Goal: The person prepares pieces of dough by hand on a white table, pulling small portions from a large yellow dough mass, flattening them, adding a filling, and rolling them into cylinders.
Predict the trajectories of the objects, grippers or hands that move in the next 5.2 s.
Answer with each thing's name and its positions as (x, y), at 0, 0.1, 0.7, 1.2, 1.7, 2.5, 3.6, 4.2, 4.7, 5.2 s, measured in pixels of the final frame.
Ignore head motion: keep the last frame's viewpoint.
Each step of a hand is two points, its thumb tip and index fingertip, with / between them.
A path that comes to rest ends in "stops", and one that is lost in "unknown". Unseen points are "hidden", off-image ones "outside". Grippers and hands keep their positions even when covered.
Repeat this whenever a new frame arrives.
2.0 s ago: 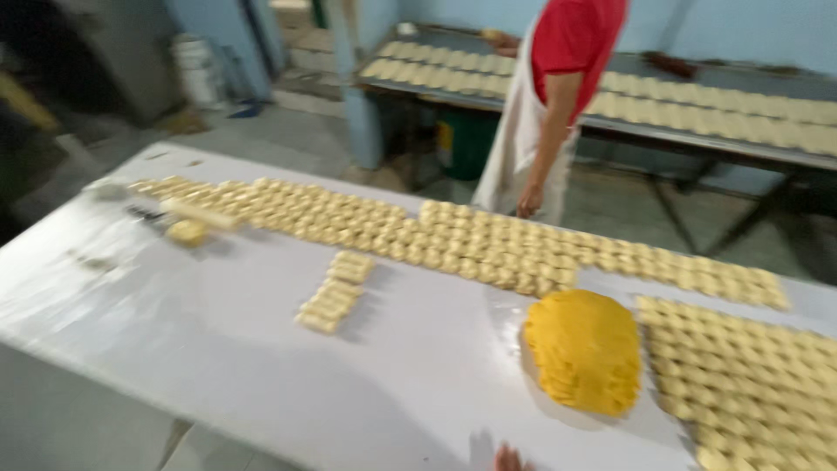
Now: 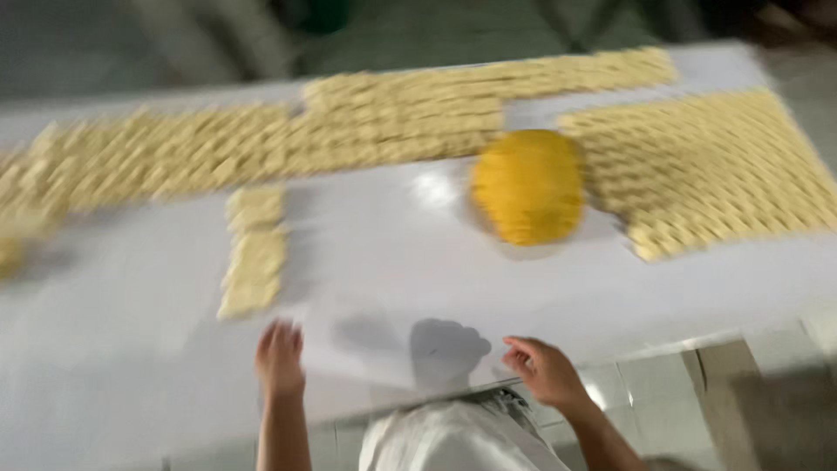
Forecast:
pale dough piece: hidden hidden (611, 236) (488, 336) (490, 329) (496, 341) (496, 342) (494, 331) stops
small yellow filling portion: hidden hidden hidden hidden hidden hidden (549, 258) (491, 320) stops
left hand: (279, 333)/(281, 325) (307, 347)/(305, 336) (438, 365)/(431, 357) (488, 382)/(491, 350) (518, 383)/(503, 341) (501, 413)/(500, 378) (462, 368)/(457, 353) (485, 348)/(490, 316) (491, 363)/(471, 326) (493, 356)/(485, 321)
right hand: (510, 359)/(508, 342) (542, 324)/(542, 318) (600, 245)/(597, 244) (482, 315)/(493, 302) (457, 294)/(460, 263) (507, 393)/(503, 371) (553, 264)/(549, 253) (494, 366)/(495, 343) (501, 346)/(514, 312) (497, 347)/(498, 321)

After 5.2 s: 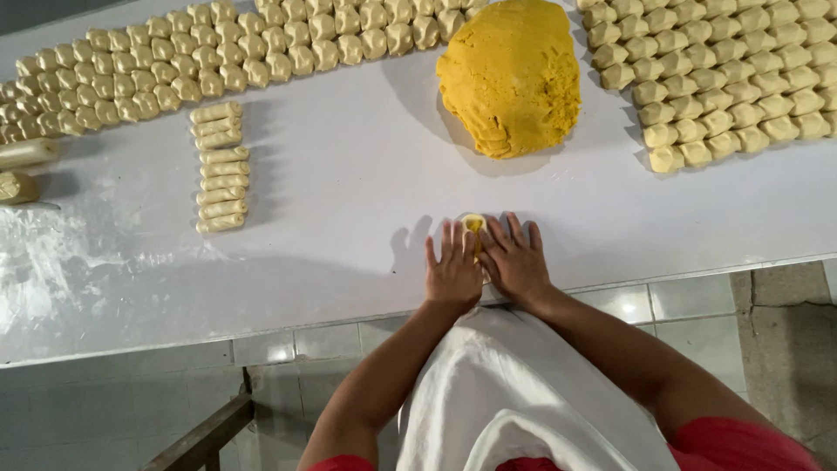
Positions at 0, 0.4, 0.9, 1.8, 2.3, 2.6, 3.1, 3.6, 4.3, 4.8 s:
pale dough piece: (473, 241) (478, 260) (483, 253) (483, 267) (480, 268) (451, 250) (426, 260) (407, 258) (234, 204) (217, 228)
small yellow filling portion: (473, 233) (478, 250) hidden hidden hidden hidden hidden hidden hidden hidden
left hand: (479, 267)/(469, 233) (472, 238)/(470, 231) (482, 258)/(478, 235) (490, 274)/(485, 247) (476, 277)/(475, 246) (437, 314)/(418, 288) (395, 333)/(372, 319) (393, 304)/(387, 290) (259, 200)/(264, 206) (370, 255)/(368, 248)
right hand: (482, 259)/(484, 231) (486, 235)/(482, 228) (487, 247)/(491, 221) (500, 268)/(500, 240) (506, 270)/(507, 241) (446, 259)/(451, 213) (439, 293)/(442, 243) (429, 254)/(421, 230) (430, 262)/(429, 243) (591, 83)/(587, 73)

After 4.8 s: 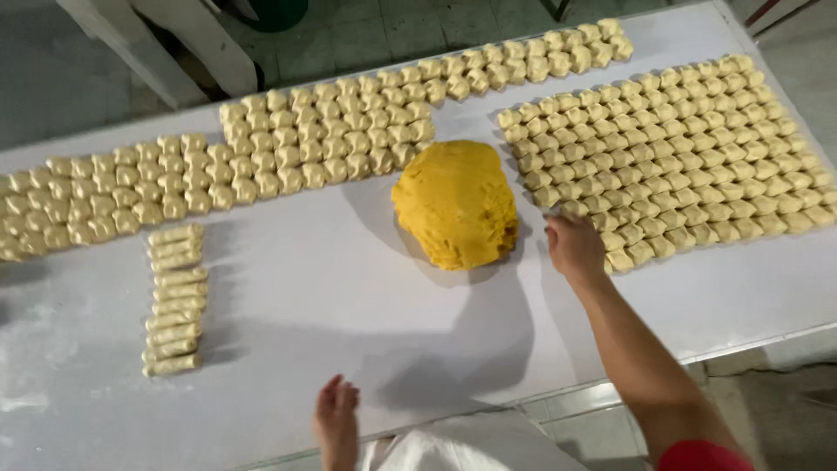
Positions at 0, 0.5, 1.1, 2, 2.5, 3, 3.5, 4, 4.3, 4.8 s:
pale dough piece: (565, 217) (521, 288) (437, 370) (444, 356) (447, 365) (447, 365) (447, 365) (448, 359) (443, 354) (441, 358)
small yellow filling portion: hidden hidden hidden hidden hidden (520, 235) (461, 338) (448, 347) (443, 348) (442, 351)
left hand: (343, 384)/(341, 374) (410, 396)/(408, 386) (454, 414)/(448, 374) (450, 408)/(445, 385) (423, 436)/(420, 418) (406, 414)/(400, 398) (412, 398)/(410, 378) (439, 376)/(443, 340) (434, 387)/(419, 350) (445, 386)/(433, 348)
right hand: (551, 231)/(547, 221) (525, 290)/(528, 285) (412, 348)/(417, 314) (460, 397)/(455, 380) (525, 287)/(531, 281) (526, 229)/(526, 217) (467, 346)/(461, 328) (448, 402)/(451, 382) (445, 368)/(453, 333) (447, 381)/(452, 345)

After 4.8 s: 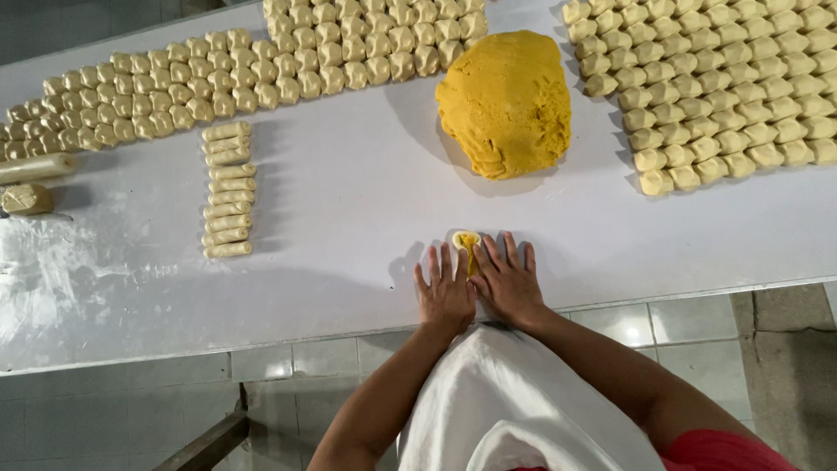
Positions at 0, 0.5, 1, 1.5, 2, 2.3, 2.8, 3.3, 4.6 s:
pale dough piece: (467, 258) (474, 272) (474, 271) (469, 263) (475, 286) (481, 281) (448, 241) (438, 252) (228, 252)
small yellow filling portion: (468, 251) (472, 266) (477, 276) hidden hidden hidden hidden hidden hidden
left hand: (470, 283)/(460, 249) (464, 257)/(462, 248) (472, 265)/(466, 241) (471, 278)/(468, 257) (475, 286)/(469, 265) (479, 289)/(470, 253) (436, 337)/(398, 302) (404, 342)/(368, 321) (309, 278)/(312, 273)
right hand: (473, 279)/(479, 246) (481, 255)/(481, 243) (482, 268)/(485, 244) (485, 271)/(485, 251) (489, 287)/(484, 265) (493, 283)/(486, 262) (422, 244)/(424, 199) (420, 279)/(424, 236) (516, 234)/(524, 224)

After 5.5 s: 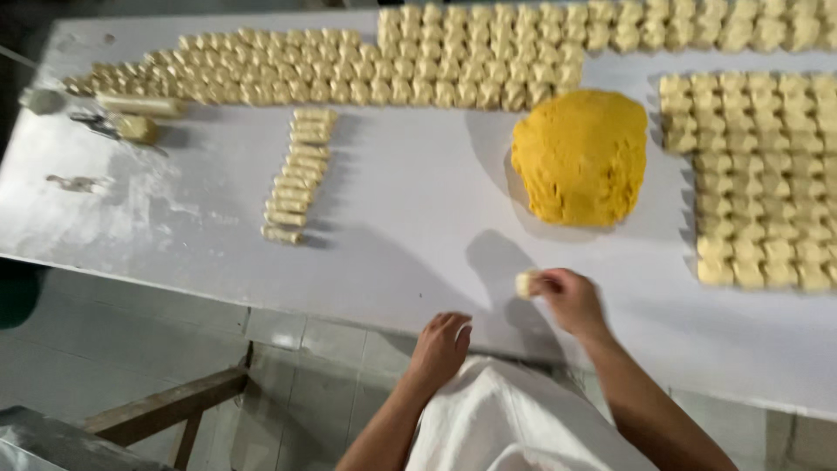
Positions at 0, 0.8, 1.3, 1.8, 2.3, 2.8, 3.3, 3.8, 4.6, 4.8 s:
pale dough piece: (527, 284) (468, 295) (470, 293) (496, 305) (496, 305) (489, 316) (488, 302) (484, 283) (478, 307) (471, 312)
small yellow filling portion: hidden hidden hidden hidden (626, 209) (500, 280) (500, 283) (493, 273) (489, 302) (490, 306)
left hand: (466, 329)/(468, 318) (494, 349)/(490, 306) (473, 332)/(478, 313) (471, 335)/(471, 319) (467, 327)/(465, 310) (479, 305)/(490, 272) (480, 303)/(478, 271) (488, 308)/(484, 273) (488, 287)/(487, 271) (486, 294)/(488, 274)
right hand: (536, 280)/(538, 275) (451, 249)/(461, 220) (486, 323)/(482, 312) (594, 172)/(626, 151) (618, 205)/(625, 196) (502, 282)/(506, 273) (494, 302)/(509, 275) (494, 295)/(504, 269) (500, 295)/(505, 276) (497, 299)/(508, 276)

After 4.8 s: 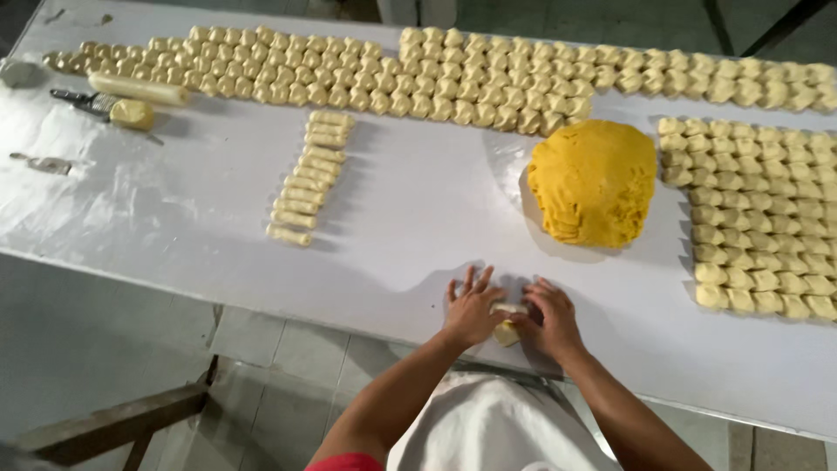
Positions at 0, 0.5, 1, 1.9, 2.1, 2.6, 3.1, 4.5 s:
pale dough piece: (507, 321) (501, 329) (513, 337) (483, 309) (492, 305) (409, 283) (278, 233) (293, 227)
left hand: (506, 311)/(507, 293) (505, 327)/(505, 310) (514, 343)/(513, 321) unknown
right hand: (515, 318)/(527, 297) (518, 329)/(516, 313) (528, 345)/(530, 324) (449, 320)/(467, 279) (451, 306)/(473, 269) (430, 296)/(441, 277) (465, 295)/(470, 281) (509, 263)/(521, 260)

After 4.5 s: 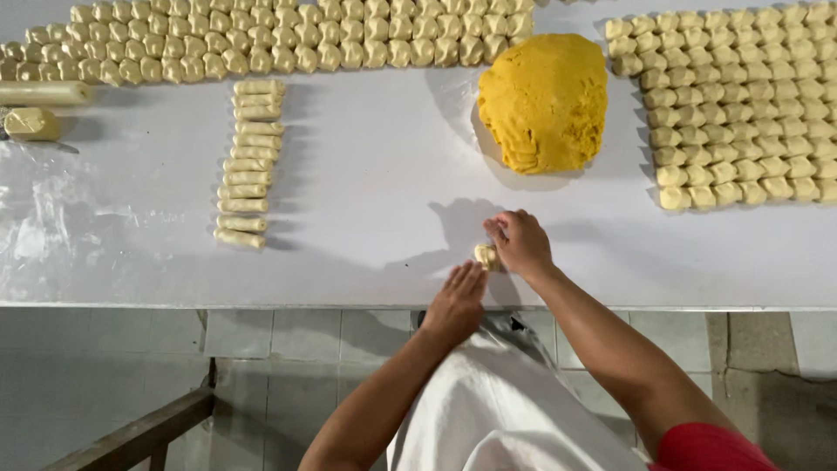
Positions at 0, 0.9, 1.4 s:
left hand: (472, 297)/(480, 272) (481, 297)/(483, 285) (480, 327)/(479, 307)
right hand: (481, 235)/(493, 229) (472, 245)/(472, 231) (542, 247)/(541, 242)

